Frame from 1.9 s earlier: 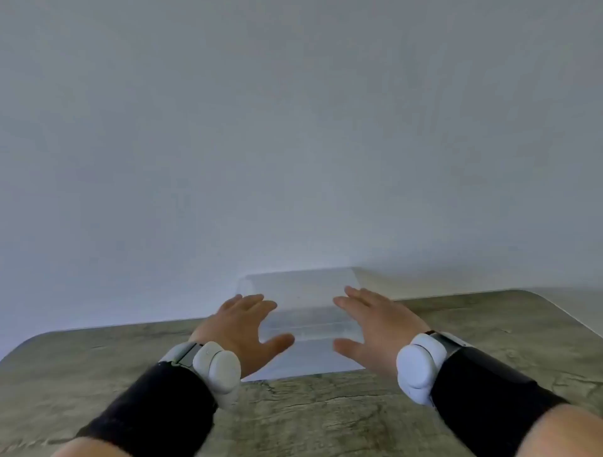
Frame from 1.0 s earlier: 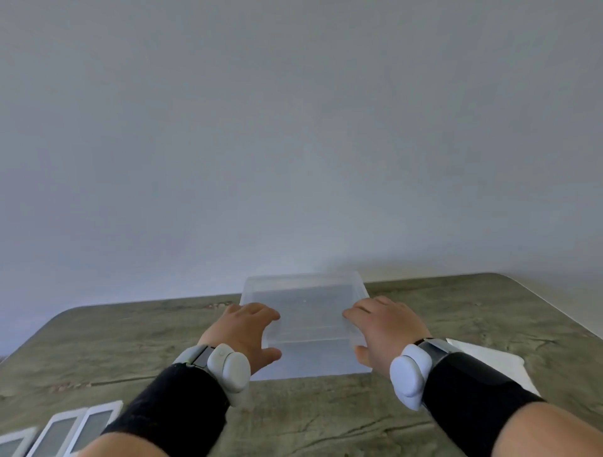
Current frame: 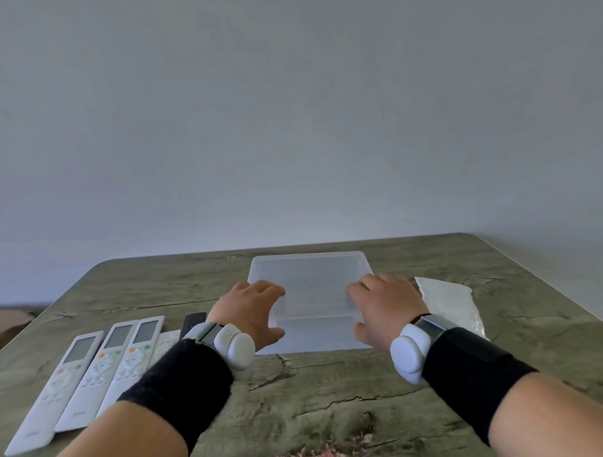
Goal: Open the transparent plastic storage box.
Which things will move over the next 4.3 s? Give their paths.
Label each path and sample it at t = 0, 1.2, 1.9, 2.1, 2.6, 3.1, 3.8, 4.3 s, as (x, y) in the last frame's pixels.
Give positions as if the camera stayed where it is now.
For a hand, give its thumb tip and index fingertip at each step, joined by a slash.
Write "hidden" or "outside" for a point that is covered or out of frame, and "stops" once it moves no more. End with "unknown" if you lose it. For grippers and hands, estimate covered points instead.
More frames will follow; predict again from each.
transparent plastic storage box with hinged lid: (313, 302) (313, 292) (314, 295) (315, 299) (311, 284) (310, 288) (307, 275) (306, 258)
left hand: (284, 325)/(286, 285) (265, 232)/(253, 234) (266, 261)/(264, 268) (271, 270)/(269, 280) (260, 255)/(255, 265) (259, 247)/(262, 256) (257, 230)/(257, 238) (251, 227)/(246, 228)
right hand: (359, 320)/(351, 296) (344, 221)/(358, 228) (354, 254)/(355, 268) (363, 263)/(367, 261) (360, 242)/(351, 256) (347, 246)/(352, 248) (345, 225)/(342, 228) (350, 222)/(350, 228)

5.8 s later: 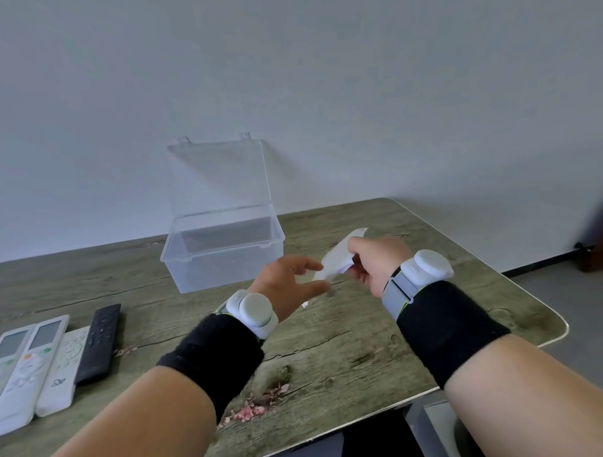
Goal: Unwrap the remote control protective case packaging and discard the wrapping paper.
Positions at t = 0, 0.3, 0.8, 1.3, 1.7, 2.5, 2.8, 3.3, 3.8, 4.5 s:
white and clear plastic packaging bag: (337, 259) (311, 269) (305, 271) (296, 276) (288, 276) (287, 259) (284, 257) (279, 258) (272, 270) (231, 283)
left hand: (331, 281)/(324, 268) (306, 267)/(307, 272) (295, 256)/(298, 263) (277, 259)/(283, 265) (265, 252)/(268, 262) (259, 246)/(259, 253) (239, 239)/(243, 245) (296, 291)/(269, 232) (254, 297)/(251, 240) (207, 312)/(204, 262)
right hand: (351, 254)/(351, 256) (327, 240)/(328, 239) (297, 234)/(300, 241) (298, 242)/(306, 258) (299, 257)/(313, 264) (292, 261)/(307, 277) (305, 253)/(314, 262) (314, 238)/(317, 245) (290, 250)/(289, 253) (339, 246)/(332, 246)

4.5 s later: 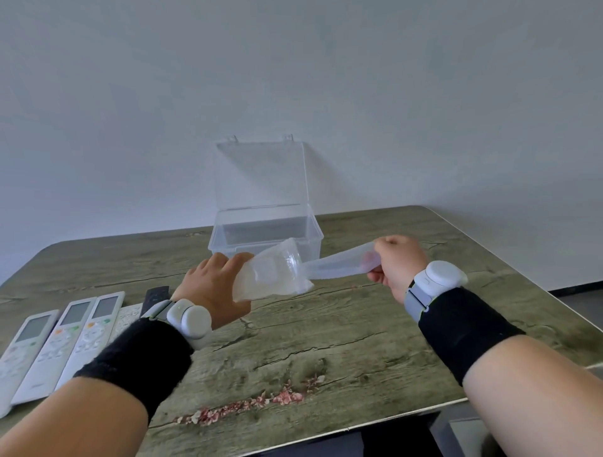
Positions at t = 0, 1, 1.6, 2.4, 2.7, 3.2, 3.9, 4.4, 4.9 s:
white and clear plastic packaging bag: (269, 275) (301, 288) (278, 295) (307, 294) (313, 300) (305, 305) (275, 303) (265, 297) (279, 293)
short translucent silicone remote case: (341, 263) (361, 307) (361, 307) (361, 307) (361, 307) (361, 307) (361, 307) (361, 307) hidden
short translucent silicone remote case: hidden hidden (331, 270) hidden hidden (360, 305) (360, 305) (360, 305) hidden
long translucent silicone remote case: hidden hidden hidden hidden hidden hidden (330, 276) (340, 274) (341, 309)
left hand: (250, 299)/(249, 252) (290, 308)/(290, 259) (263, 317)/(264, 271) (297, 320)/(290, 264) (305, 326)/(297, 274) (304, 331)/(293, 279) (256, 326)/(255, 291) (244, 322)/(240, 289) (263, 316)/(255, 276)
right hand: (378, 247)/(371, 247) (318, 276)/(313, 274) (354, 255)/(350, 262) (314, 287)/(312, 289) (304, 303)/(318, 313) (312, 295)/(317, 302) (362, 257)/(356, 261) (388, 265)/(383, 256) (352, 270)/(350, 268)

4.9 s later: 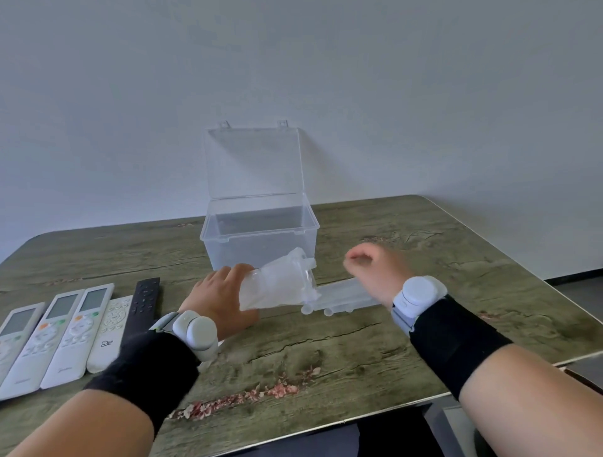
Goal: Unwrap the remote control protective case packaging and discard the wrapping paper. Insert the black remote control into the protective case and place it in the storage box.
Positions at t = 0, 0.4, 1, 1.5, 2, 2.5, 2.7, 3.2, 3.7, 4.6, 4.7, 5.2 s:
white and clear plastic packaging bag: (273, 285) (288, 287) (267, 283) (293, 290) (275, 287) (245, 275) (293, 272) (443, 258) outside hidden hidden hidden
long translucent silicone remote case: hidden hidden (355, 266) (362, 304) stops
long translucent silicone remote case: hidden hidden hidden hidden (323, 263) (353, 284) (346, 288) stops
left hand: (257, 308)/(249, 267) (276, 312)/(267, 269) (250, 311)/(243, 274) (283, 314)/(274, 267) (265, 314)/(257, 268) (229, 303)/(218, 264) (278, 298)/(270, 254) (412, 306)/(383, 228) outside/(585, 255) (390, 257)/(376, 252) (347, 253)/(340, 256) (243, 270)/(242, 274)
right hand: (349, 260)/(347, 258) (322, 267)/(321, 273) (364, 233)/(363, 261) (303, 281)/(301, 281) (335, 258)/(334, 264) (405, 267)/(417, 272) (361, 234)/(356, 245) (503, 249)/(499, 253) outside (500, 267)/(498, 259) (432, 263)/(432, 255) (340, 282)/(356, 284)

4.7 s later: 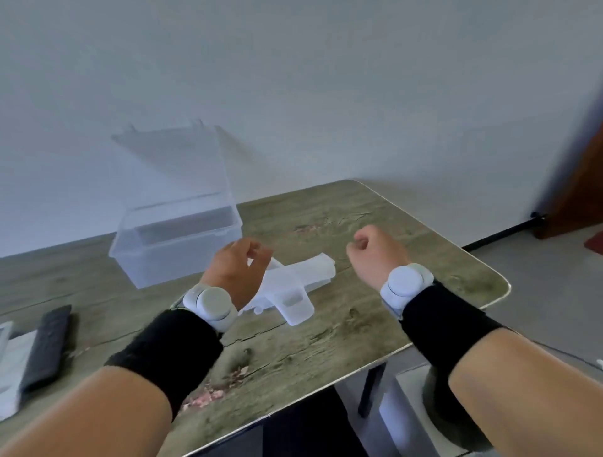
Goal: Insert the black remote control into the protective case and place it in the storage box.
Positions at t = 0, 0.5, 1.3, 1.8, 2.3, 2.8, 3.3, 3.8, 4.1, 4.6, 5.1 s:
short translucent silicone remote case: hidden hidden (277, 308) (271, 305) (265, 301) (226, 283) (90, 313) outside outside (98, 316) (68, 296)
long translucent silicone remote case: (287, 297) (287, 297) (243, 275) (176, 316) (189, 335) (189, 335) (189, 335) hidden hidden hidden hidden
long translucent silicone remote case: (294, 278) (294, 278) (283, 272) (204, 295) (205, 302) (205, 303) (211, 297) stops
black remote control: (47, 347) (47, 347) (47, 347) (47, 347) (47, 347) (47, 347) (47, 347) (47, 347) (47, 346) (121, 275) (90, 291)
left hand: (264, 248)/(261, 251) (159, 282)/(161, 285) (165, 295)/(168, 301) (122, 304)/(132, 298) (102, 302)/(133, 302) (181, 312)/(171, 290) (97, 312)/(94, 316) outside outside (39, 291)/(83, 277) (25, 279)/(54, 265)
right hand: (348, 244)/(350, 237) (268, 277)/(282, 276) (264, 280)/(265, 285) (159, 322)/(176, 257) (266, 304)/(282, 304) (230, 261)/(221, 254) (125, 310)/(123, 312) (28, 344)/(61, 345) (36, 352)/(55, 345) (107, 283)/(121, 280) (85, 305)/(91, 280)

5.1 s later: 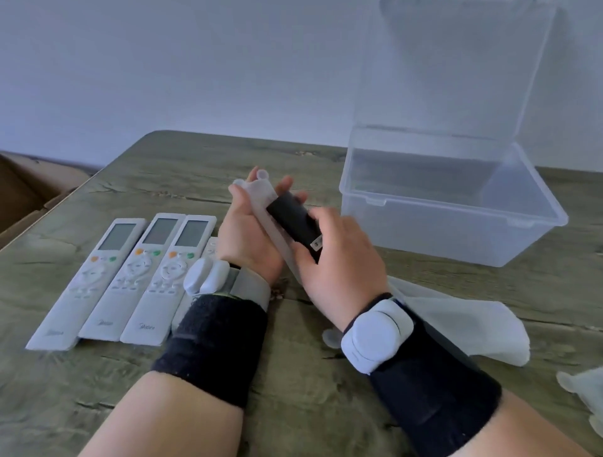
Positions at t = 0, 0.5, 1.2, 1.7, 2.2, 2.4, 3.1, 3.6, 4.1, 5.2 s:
short translucent silicone remote case: (273, 219) (271, 212) (271, 209) (284, 206) (262, 209) (252, 210) (270, 196) (279, 196) (295, 200) (266, 203)
black remote control: (299, 224) (292, 234) (291, 232) (299, 221) (281, 220) (272, 218) (281, 204) (279, 204) (287, 208) (274, 209)
left hand: (242, 179)/(268, 172) (239, 182)/(270, 169) (235, 184)/(281, 180) (254, 180)/(303, 188) (222, 179)/(276, 179) (207, 180)/(261, 176) (264, 170)/(300, 186) (270, 180)/(296, 181) (280, 184)/(314, 191) (262, 188)/(277, 194)
right hand: (292, 242)/(305, 212) (283, 248)/(290, 222) (288, 244)/(295, 225) (295, 237)/(309, 211) (295, 252)/(298, 217) (292, 254)/(294, 216) (285, 248)/(306, 220) (298, 224)/(302, 213) (296, 237)/(310, 241) (292, 245)/(308, 249)

